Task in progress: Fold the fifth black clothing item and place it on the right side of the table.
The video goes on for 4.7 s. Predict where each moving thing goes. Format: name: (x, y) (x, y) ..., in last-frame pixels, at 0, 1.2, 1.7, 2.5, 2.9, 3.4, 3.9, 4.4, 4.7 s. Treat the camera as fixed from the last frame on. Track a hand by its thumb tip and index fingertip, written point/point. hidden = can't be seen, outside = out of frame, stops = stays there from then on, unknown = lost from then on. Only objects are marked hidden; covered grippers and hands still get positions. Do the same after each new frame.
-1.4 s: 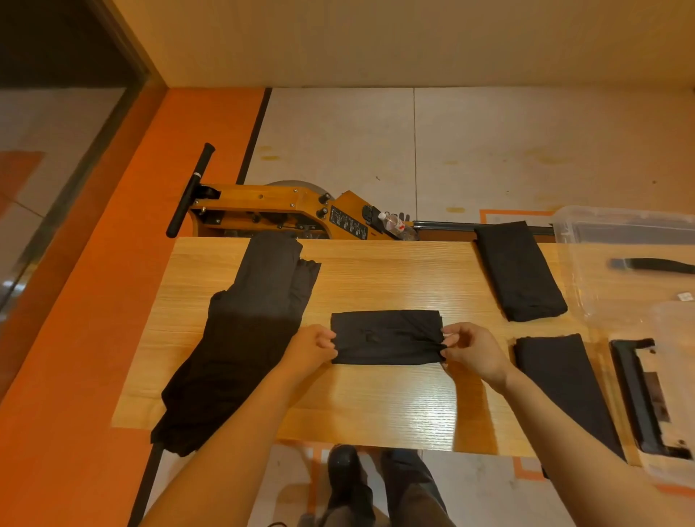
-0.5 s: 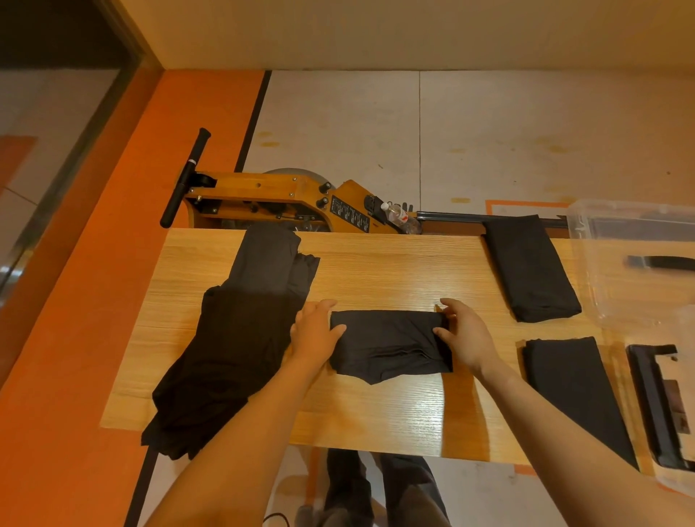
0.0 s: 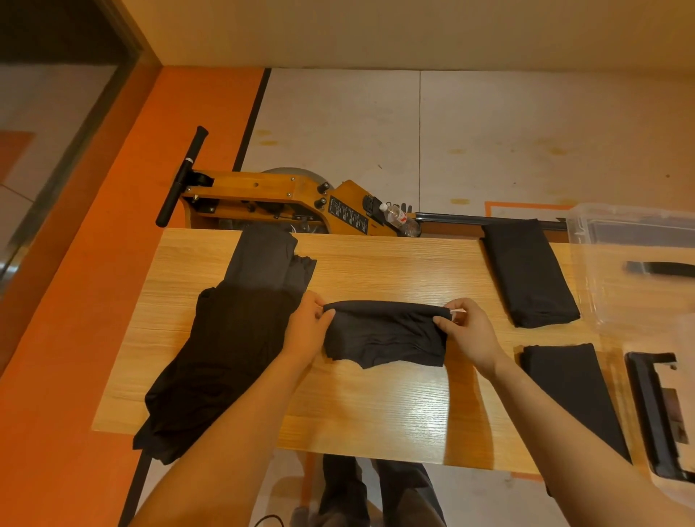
folded black garment: (386, 331) (448, 258) (503, 260) (525, 280) (525, 281) (523, 279) (527, 271) stops
left hand: (332, 310)/(325, 307) (407, 241)/(416, 220) (467, 221)/(490, 202) (511, 225)/(540, 226) (538, 243)/(546, 236) (528, 260)/(552, 240) (520, 244)/(541, 216) (406, 204)/(408, 174) (305, 238)/(297, 205)
right hand: (437, 318)/(443, 313) (507, 280)/(503, 250) (534, 297)/(560, 265) (545, 303)/(567, 304) (541, 302)/(564, 292) (530, 290)/(566, 284) (532, 280)/(577, 272) (439, 225)/(466, 193) (345, 243)/(351, 206)

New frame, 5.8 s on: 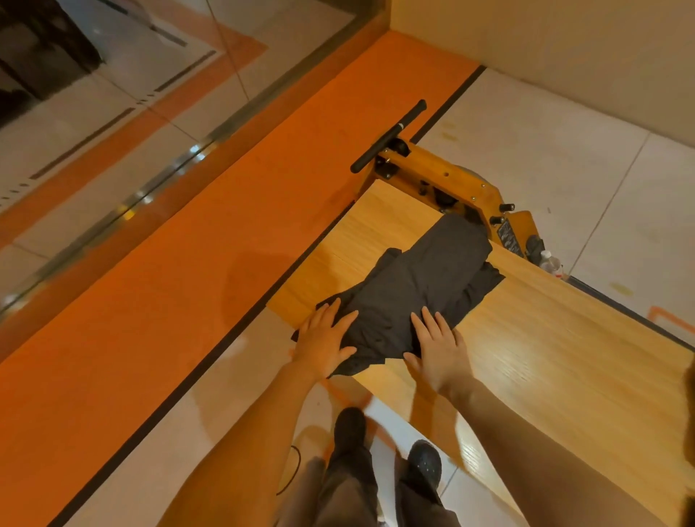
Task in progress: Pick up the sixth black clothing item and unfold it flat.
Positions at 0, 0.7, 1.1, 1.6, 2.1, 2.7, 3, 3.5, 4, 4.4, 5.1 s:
black sleeveless top with logo: (413, 291) (439, 308) (435, 311) (432, 322) (431, 323) (431, 329) (426, 326) stops
crumpled black garment: (337, 315) (341, 320) (350, 284) stops
left hand: (354, 342)/(354, 307) (364, 315)/(373, 286) (407, 344)/(409, 309) (394, 320)/(394, 293) (395, 319)/(392, 315) (405, 321)/(400, 318) (399, 277)/(399, 279) (406, 285)/(403, 281) (383, 263)/(382, 264) (387, 253)/(379, 257) (397, 265)/(394, 263)
right hand: (402, 345)/(415, 308) (414, 371)/(428, 337) (449, 349)/(467, 315) (465, 355)/(458, 341) (487, 348)/(483, 345) (501, 322)/(493, 322) (499, 305)/(494, 303) (502, 313)/(505, 303) (517, 314)/(512, 312) (522, 305)/(519, 307) (551, 308)/(551, 307)

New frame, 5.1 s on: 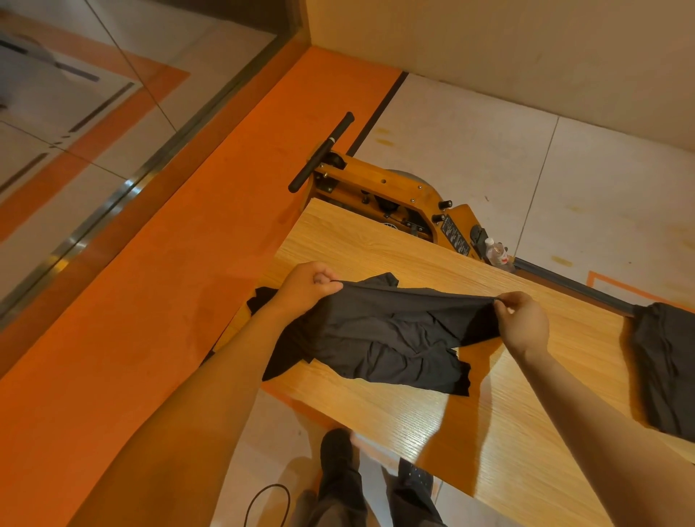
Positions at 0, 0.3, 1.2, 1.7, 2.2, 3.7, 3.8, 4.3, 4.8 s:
black sleeveless top with logo: (391, 331) (378, 335) (374, 332) (389, 336) (393, 336) (412, 337) (413, 338) (416, 338) (406, 331)
left hand: (340, 285)/(337, 284) (352, 295)/(355, 292) (324, 289)/(318, 291) (375, 297)/(381, 277) (380, 289)/(381, 289) (410, 303)/(409, 286) (426, 302)/(424, 285) (439, 290)/(437, 289) (408, 275)/(404, 273)
right hand: (493, 300)/(494, 298) (389, 300)/(390, 281) (440, 282)/(436, 288) (413, 299)/(408, 299) (418, 324)/(425, 329) (462, 312)/(463, 307) (461, 310)/(460, 305) (444, 322)/(444, 322) (441, 320)/(442, 326)

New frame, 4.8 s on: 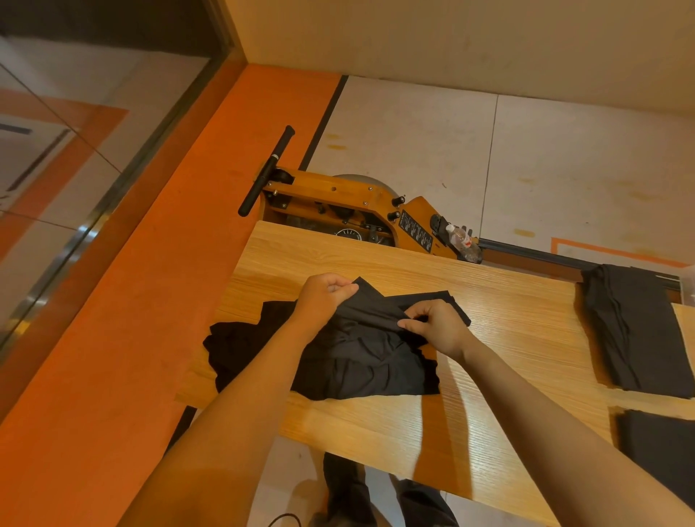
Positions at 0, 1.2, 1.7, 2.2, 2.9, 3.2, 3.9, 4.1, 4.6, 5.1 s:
black sleeveless top with logo: (365, 341) (343, 340) (361, 352) (372, 359) (361, 347) (354, 346) (353, 347) (348, 346) (346, 346) (344, 336)
left hand: (355, 284)/(353, 283) (284, 275)/(284, 278) (337, 306)/(345, 308) (389, 326)/(386, 320) (326, 294)/(324, 293) (309, 295)/(307, 295) (306, 298)/(304, 298) (308, 295)/(306, 295) (299, 294)/(297, 293) (299, 279)/(298, 279)
right hand: (398, 323)/(400, 328) (399, 332)/(400, 333) (393, 323)/(396, 323) (394, 329)/(390, 324) (405, 343)/(403, 342) (413, 326)/(414, 321) (412, 324)/(409, 317) (407, 332)/(398, 328) (402, 318)/(390, 314) (402, 302)/(392, 298)

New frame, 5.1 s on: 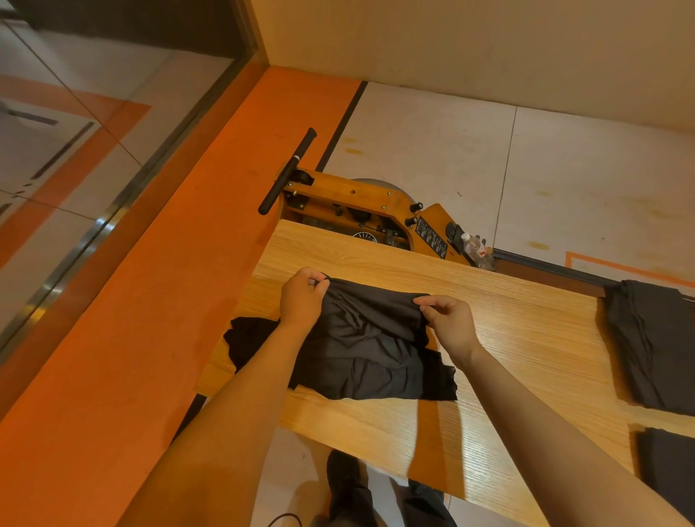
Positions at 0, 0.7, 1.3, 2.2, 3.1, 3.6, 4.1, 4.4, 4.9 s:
black sleeveless top with logo: (365, 337) (360, 338) (363, 323) (504, 214) (599, 186) (498, 327) (476, 355) (472, 348) (473, 330)
left hand: (323, 279)/(321, 278) (326, 293)/(332, 288) (315, 255)/(321, 250) (383, 47)/(390, 18) (447, 78)/(461, 55) (392, 284)/(390, 261) (369, 335)/(366, 314) (382, 308)/(374, 283) (400, 324)/(386, 295)
right hand: (424, 307)/(414, 302) (410, 325)/(408, 322) (443, 280)/(439, 270) outside outside (617, 371)/(636, 350) (573, 428)/(576, 442) (575, 399)/(588, 379) (513, 371)/(531, 355)

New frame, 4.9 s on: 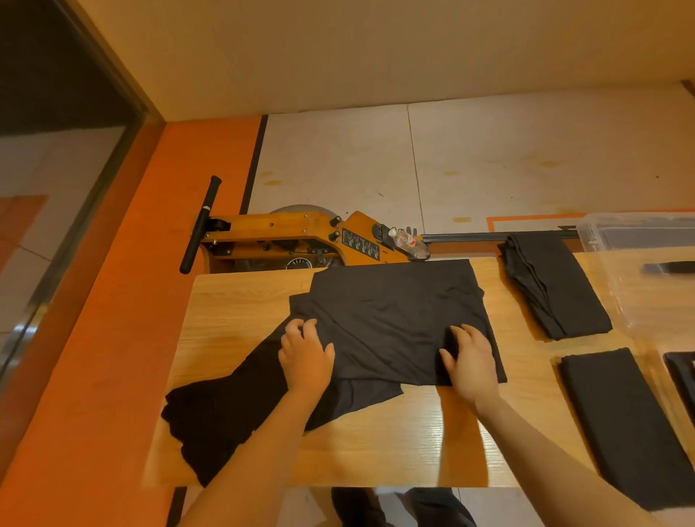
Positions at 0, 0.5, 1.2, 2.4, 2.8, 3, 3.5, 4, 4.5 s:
black sleeveless top with logo: (397, 323) (413, 328) (425, 355) (426, 361) (422, 367) (414, 375) stops
crumpled black garment: (248, 397) (248, 397) (260, 424) (247, 428) (235, 429) (226, 440) (211, 446) stops
left hand: (330, 341)/(311, 318) (370, 351)/(344, 319) (378, 422)/(345, 370) (370, 391)/(349, 334) (361, 420)/(333, 360) (355, 433)/(324, 372) (317, 393)/(308, 371) (302, 390)/(299, 390) (302, 380)/(298, 384)
right hand: (443, 347)/(455, 327) (435, 365)/(460, 329) (447, 410)/(471, 369) (452, 382)/(474, 338) (446, 406)/(474, 357) (445, 417)/(467, 364) (507, 370)/(516, 357) (490, 365)/(487, 364) (506, 359)/(505, 356)

